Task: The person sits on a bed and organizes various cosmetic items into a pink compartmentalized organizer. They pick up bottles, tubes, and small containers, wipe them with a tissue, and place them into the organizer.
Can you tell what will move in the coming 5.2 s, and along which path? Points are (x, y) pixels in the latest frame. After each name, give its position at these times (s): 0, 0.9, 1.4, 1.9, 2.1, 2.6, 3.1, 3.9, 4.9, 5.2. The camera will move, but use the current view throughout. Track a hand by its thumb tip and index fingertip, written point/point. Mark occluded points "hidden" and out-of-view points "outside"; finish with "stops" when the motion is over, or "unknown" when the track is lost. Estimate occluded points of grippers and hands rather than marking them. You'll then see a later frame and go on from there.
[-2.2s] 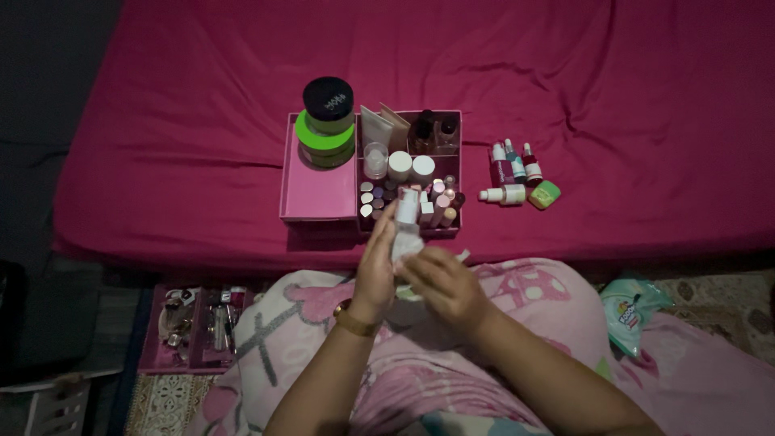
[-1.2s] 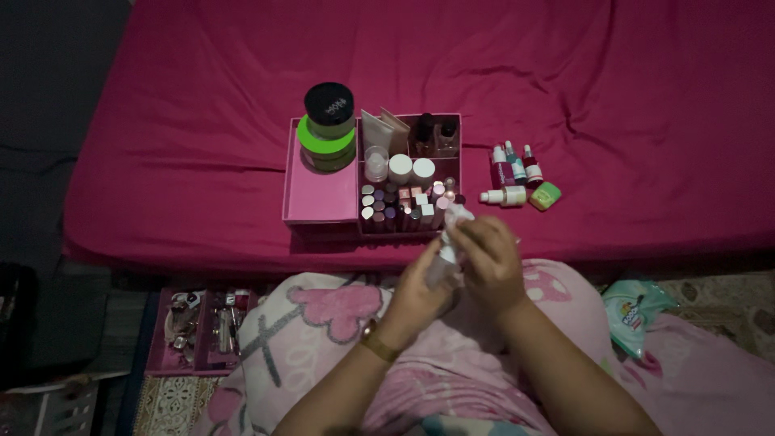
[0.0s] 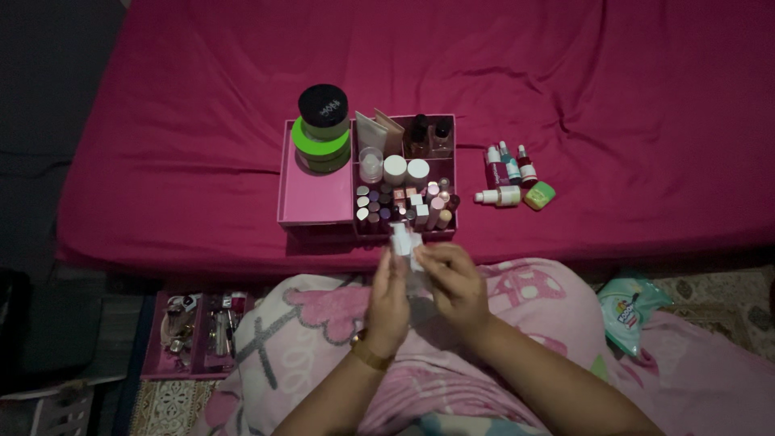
clear frosted spray bottle: (407, 257) (412, 265) (411, 264) (424, 271) (419, 263) (411, 257) (400, 253) (415, 273) (387, 259) (385, 259)
white tissue: (417, 252) (422, 241) (426, 236) (432, 249) (440, 252) (415, 243) (405, 255) (423, 232) (414, 254) (412, 256)
left hand: (393, 256)/(402, 242) (427, 284)/(423, 252) (421, 284)/(418, 243) (434, 289)/(425, 256) (431, 271)/(414, 251) (384, 250)/(415, 239) (377, 247)/(407, 240) (391, 247)/(419, 241) (361, 242)/(391, 235) (360, 245)/(388, 240)
right hand: (430, 276)/(418, 256) (427, 279)/(419, 250) (444, 263)/(426, 242) (458, 258)/(436, 238) (445, 267)/(436, 242) (420, 285)/(415, 264) (420, 294)/(406, 273) (427, 265)/(418, 245) (410, 300)/(404, 272) (406, 303)/(403, 276)

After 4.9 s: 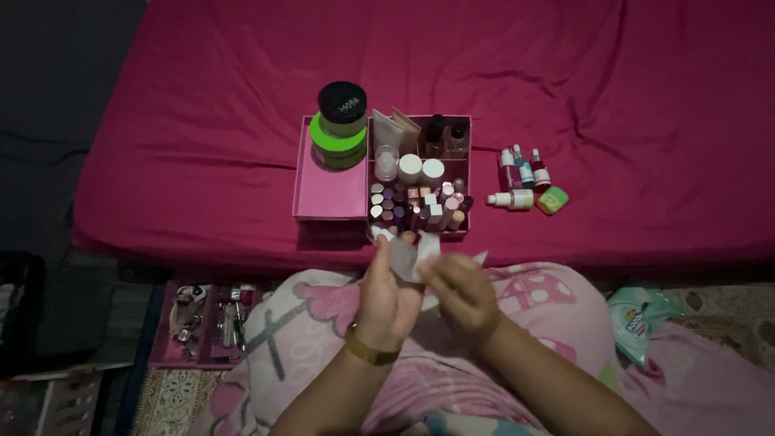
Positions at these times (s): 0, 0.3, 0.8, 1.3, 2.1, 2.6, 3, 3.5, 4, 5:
clear frosted spray bottle: (400, 256) (398, 255) (412, 261) (334, 171) (313, 172) stops
white tissue: (429, 251) (427, 253) (428, 239) (442, 226) (449, 228) (448, 227) (456, 227) (480, 206) (475, 202) (563, 183)
left hand: (374, 238)/(404, 232) (374, 241)/(401, 237) (397, 246)/(404, 224) (343, 176)/(325, 145) (309, 174)/(301, 136) (318, 187)/(299, 149) (308, 187)/(292, 145) (305, 190)/(267, 152) (483, 188)/(487, 158) (521, 208)/(515, 196)
right hand: (423, 296)/(419, 269) (419, 299)/(418, 272) (441, 268)/(430, 246) (462, 246)/(448, 229) (469, 238)/(455, 223) (468, 239)/(454, 224) (475, 235)/(464, 221) (489, 202)/(485, 190) (484, 202)/(475, 189) (577, 184)/(581, 171)

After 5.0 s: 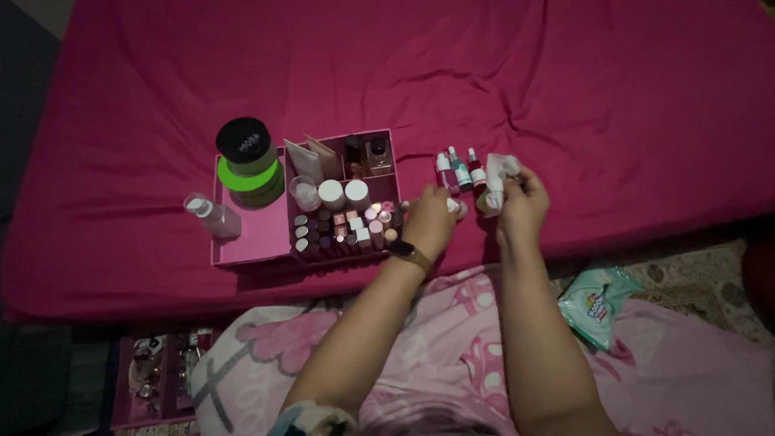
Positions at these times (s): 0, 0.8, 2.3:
white tissue: (496, 179) (495, 178) (345, 241)
purple bottle with white cap: (447, 174) (451, 150) (358, 285)
cream pump bottle: (454, 208) hidden (399, 207)
left hand: (453, 213)/(446, 201) (460, 166)/(439, 160) (329, 281)/(348, 259)
right hand: (509, 179)/(511, 165) (504, 179)/(506, 166) (358, 273)/(336, 255)

